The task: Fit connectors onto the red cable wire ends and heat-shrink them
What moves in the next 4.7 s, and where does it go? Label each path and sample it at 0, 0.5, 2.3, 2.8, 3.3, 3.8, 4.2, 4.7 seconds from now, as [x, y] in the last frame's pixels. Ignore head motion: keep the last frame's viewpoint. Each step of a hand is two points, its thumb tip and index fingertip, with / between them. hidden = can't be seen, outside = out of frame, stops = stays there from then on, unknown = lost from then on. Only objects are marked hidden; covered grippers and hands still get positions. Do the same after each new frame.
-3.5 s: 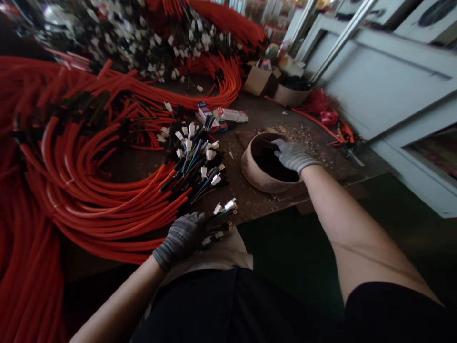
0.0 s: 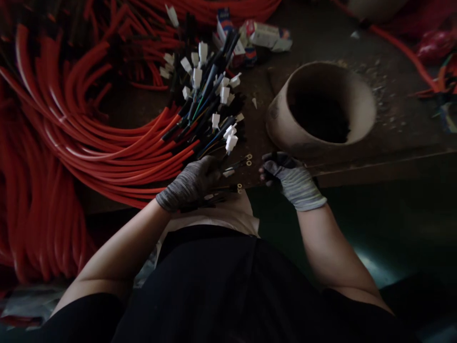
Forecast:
handful of black heat-shrink sleeves: [278, 161] [269, 160] [269, 147] [263, 151] [260, 151] [270, 170] [260, 172] [256, 169]
red cable with white connector: [213, 164] [217, 170] [220, 173] [222, 173] [223, 172] hidden hidden hidden
left hand: [223, 172]/[224, 162] [223, 172]/[222, 172] [229, 174]/[225, 174] [230, 175]/[225, 176] [231, 177]/[225, 176] [206, 184]/[200, 177] [221, 176]/[217, 181] [216, 176]/[212, 179]
right hand: [262, 163]/[265, 159] [252, 165]/[255, 164] [253, 155]/[252, 152] [247, 158]/[248, 158] [240, 161]/[238, 159] [259, 160]/[262, 158] [249, 174]/[250, 172] [246, 172]/[247, 173]

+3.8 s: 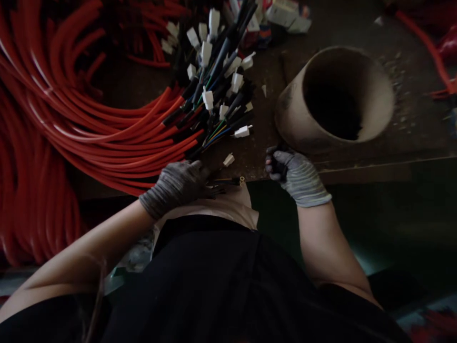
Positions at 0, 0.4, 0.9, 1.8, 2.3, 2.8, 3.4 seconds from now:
handful of black heat-shrink sleeves: [277, 164] [266, 166] [263, 162] [258, 159] [260, 151] [244, 155] [252, 169]
left hand: [209, 175]/[202, 167] [226, 167]/[220, 172] [220, 168]/[215, 170] [222, 168]/[220, 166] [223, 168]/[216, 172] unknown
right hand: [267, 152]/[270, 151] [255, 166]/[256, 165] [252, 164]/[252, 166] [244, 161]/[246, 164] [248, 157]/[250, 156] [234, 157]/[234, 160] [241, 162]/[246, 166]

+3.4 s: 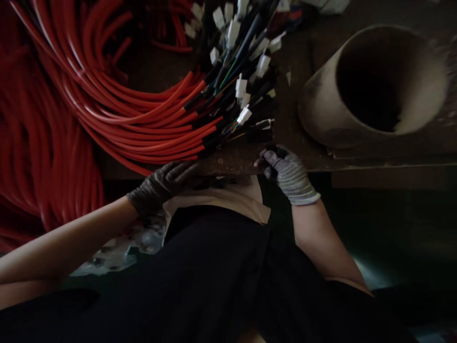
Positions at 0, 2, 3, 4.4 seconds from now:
handful of black heat-shrink sleeves: [271, 158] [286, 159] [288, 164] [284, 150]
left hand: [190, 185]/[203, 181] [247, 163]/[242, 159] [245, 166]/[240, 156] [247, 162]/[243, 160]
right hand: [261, 151]/[264, 155] [271, 161]/[275, 167] [273, 161]/[271, 168] [271, 154]/[266, 151]

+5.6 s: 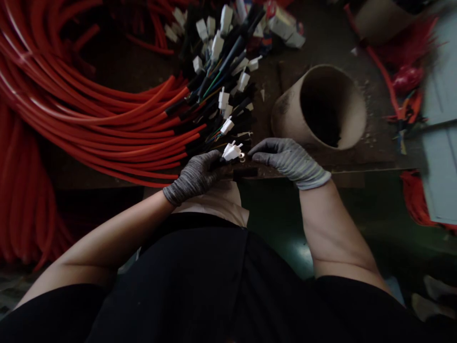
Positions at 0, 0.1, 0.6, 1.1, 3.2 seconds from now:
left hand: [229, 168]/[225, 167] [229, 167]/[225, 167] [229, 167]/[221, 166] [229, 166]/[226, 158] [227, 162]/[228, 154]
right hand: [249, 156]/[246, 155] [247, 156]/[246, 156] [236, 162]/[234, 160] [263, 149]/[263, 140] [321, 101]/[313, 101]

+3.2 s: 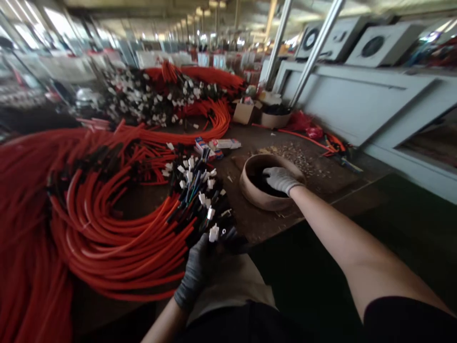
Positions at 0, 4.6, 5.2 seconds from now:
right hand: [264, 176]/[261, 176] outside unknown

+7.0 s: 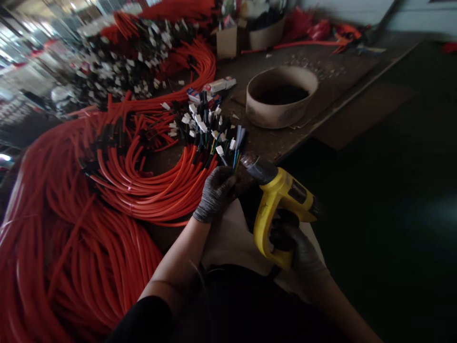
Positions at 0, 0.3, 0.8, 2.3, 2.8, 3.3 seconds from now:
yellow heat gun: [280, 195] [282, 196] [282, 200] hidden [281, 205] [288, 206]
red cable with white connector: [230, 170] [231, 168] [190, 225] [214, 235] stops
red cable with white connector: hidden hidden hidden [235, 166] [187, 226] [219, 226]
left hand: [239, 177]/[234, 174] [238, 178]/[232, 174] [256, 201]/[257, 196] [235, 177]/[234, 165] [253, 205]/[258, 195] [238, 183]/[225, 172]

